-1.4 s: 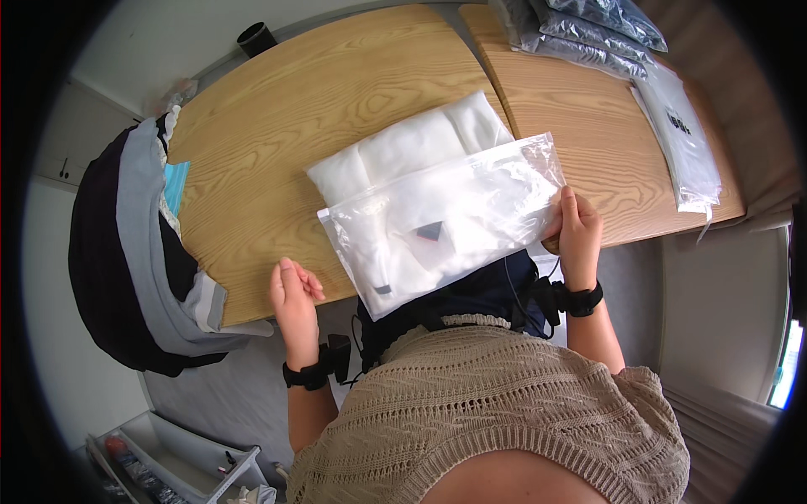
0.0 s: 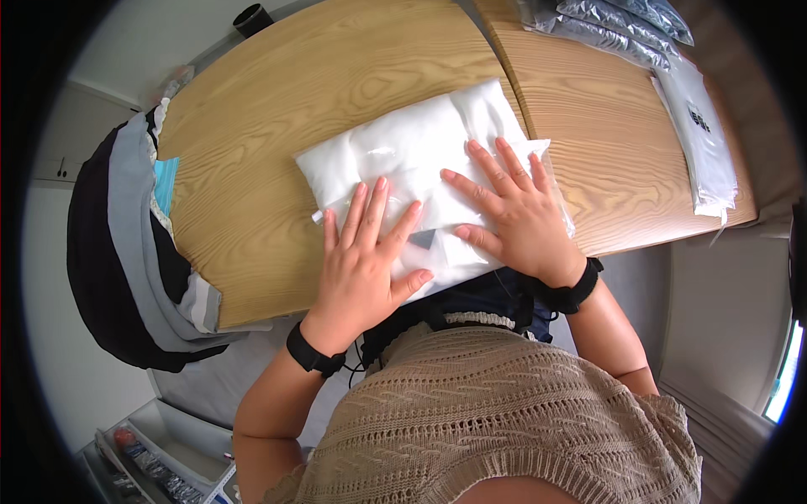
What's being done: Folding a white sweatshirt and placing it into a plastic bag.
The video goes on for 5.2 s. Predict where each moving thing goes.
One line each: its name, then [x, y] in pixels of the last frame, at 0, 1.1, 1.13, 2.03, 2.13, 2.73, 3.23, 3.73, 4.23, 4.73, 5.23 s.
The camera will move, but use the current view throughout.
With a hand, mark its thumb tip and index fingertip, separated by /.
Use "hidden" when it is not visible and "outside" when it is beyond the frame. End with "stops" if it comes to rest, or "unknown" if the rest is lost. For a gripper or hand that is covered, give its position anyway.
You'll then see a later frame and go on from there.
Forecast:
white sweatshirt in clear plastic bag: [426, 195] [432, 200] [432, 199] [429, 199] [431, 197] [436, 201] [370, 104] [396, 181] [403, 201] [399, 187] [399, 202]
left hand: [429, 271]/[416, 207] [428, 257]/[418, 188] [428, 255]/[413, 185] [397, 259]/[392, 200] [381, 287]/[377, 233] [335, 275]/[317, 238] [294, 178]/[273, 150] [287, 203]/[290, 197] [396, 266]/[381, 199] [412, 269]/[409, 207] [275, 215]/[273, 194]
right hand: [457, 230]/[450, 174] [428, 234]/[418, 182] [428, 237]/[417, 184] [486, 235]/[478, 207] [524, 238]/[517, 220] [559, 246]/[562, 197] [491, 102]/[512, 69] [501, 120]/[509, 131] [440, 256]/[434, 197] [436, 248]/[430, 193] [491, 268]/[491, 175]

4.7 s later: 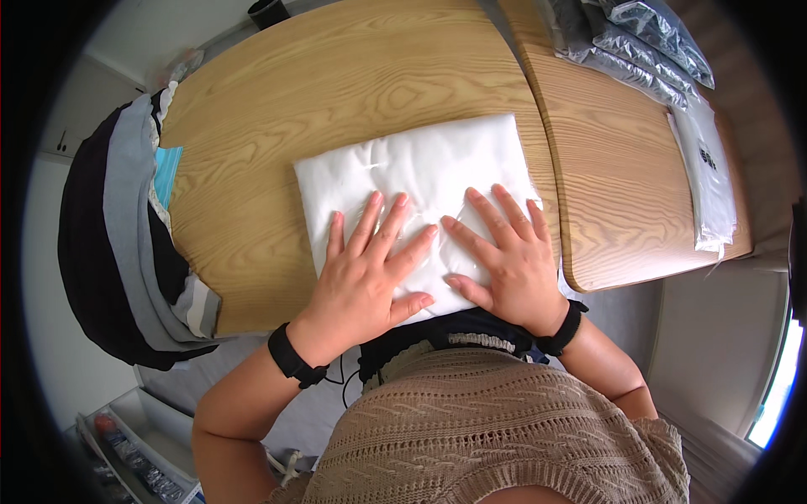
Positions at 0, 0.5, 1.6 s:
white sweatshirt in clear plastic bag: [420, 212] [417, 226] [462, 196]
left hand: [425, 295]/[428, 233] [286, 228]/[283, 204] [364, 224]/[378, 212]
right hand: [452, 276]/[452, 221] [500, 296]/[513, 208] [550, 267]/[522, 251]

